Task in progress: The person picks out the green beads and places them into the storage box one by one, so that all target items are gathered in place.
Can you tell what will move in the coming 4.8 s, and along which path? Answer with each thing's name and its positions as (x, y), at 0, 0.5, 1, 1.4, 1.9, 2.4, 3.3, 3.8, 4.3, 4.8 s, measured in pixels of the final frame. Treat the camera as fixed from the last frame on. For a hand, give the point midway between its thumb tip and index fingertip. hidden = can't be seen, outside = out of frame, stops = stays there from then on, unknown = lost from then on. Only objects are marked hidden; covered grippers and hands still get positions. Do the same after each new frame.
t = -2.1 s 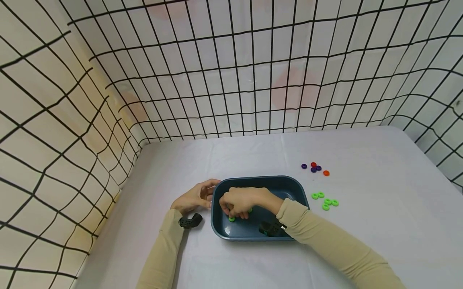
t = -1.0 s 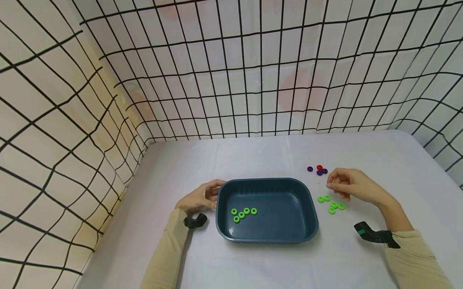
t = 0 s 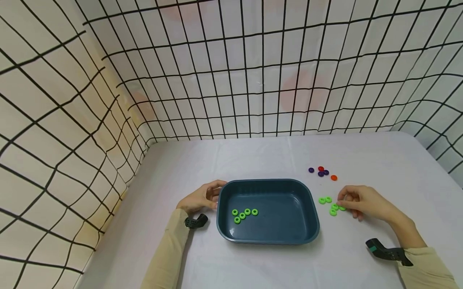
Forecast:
green ring bead: (342, 208) (341, 208) (338, 202) (324, 193) (280, 182) (239, 204) (233, 219) stops
right hand: (339, 202) (338, 204) (338, 198) (324, 190) (280, 180) (240, 202) (233, 217) (232, 217) (233, 207) (292, 182)

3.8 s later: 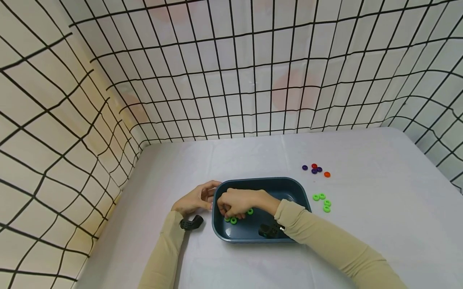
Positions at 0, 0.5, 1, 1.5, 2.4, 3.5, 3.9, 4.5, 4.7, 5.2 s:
green ring bead: (327, 203) (327, 203) (327, 203) (327, 203) (325, 203) (303, 180) (247, 184) (226, 207) stops
right hand: (228, 217) (228, 207) (286, 180) (330, 196) (324, 203) (303, 179) (250, 182) (227, 205) stops

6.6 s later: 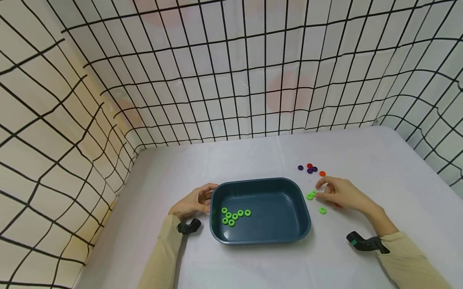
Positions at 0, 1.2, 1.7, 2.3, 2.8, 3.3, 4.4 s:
green ring bead: (315, 193) (314, 193) (314, 193) (278, 168) (229, 197) (228, 212) (228, 210)
right hand: (319, 193) (315, 193) (316, 190) (281, 168) (232, 195) (228, 210) (242, 180)

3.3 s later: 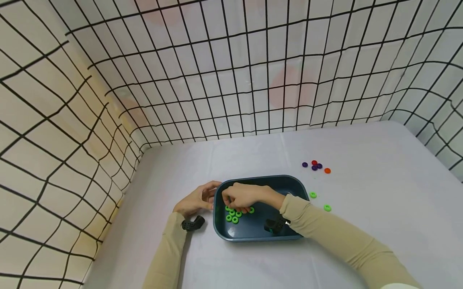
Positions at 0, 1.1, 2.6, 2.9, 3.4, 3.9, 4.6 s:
green ring bead: (327, 208) hidden (327, 209) (327, 210) (326, 209) (326, 207) (258, 187)
right hand: (232, 208) (245, 178) (328, 204) (328, 205) (328, 206) (328, 203) (260, 185)

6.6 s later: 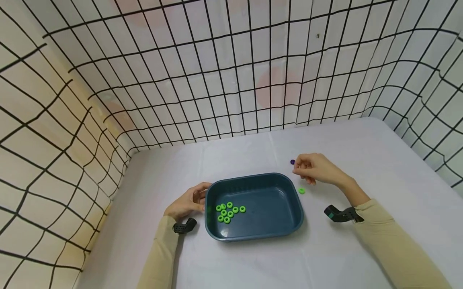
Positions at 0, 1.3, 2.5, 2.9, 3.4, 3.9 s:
green ring bead: (302, 190) hidden (288, 173) (242, 189) (234, 205) (233, 207)
right hand: (296, 172) (302, 191) (290, 171) (245, 188) (234, 203) (233, 205)

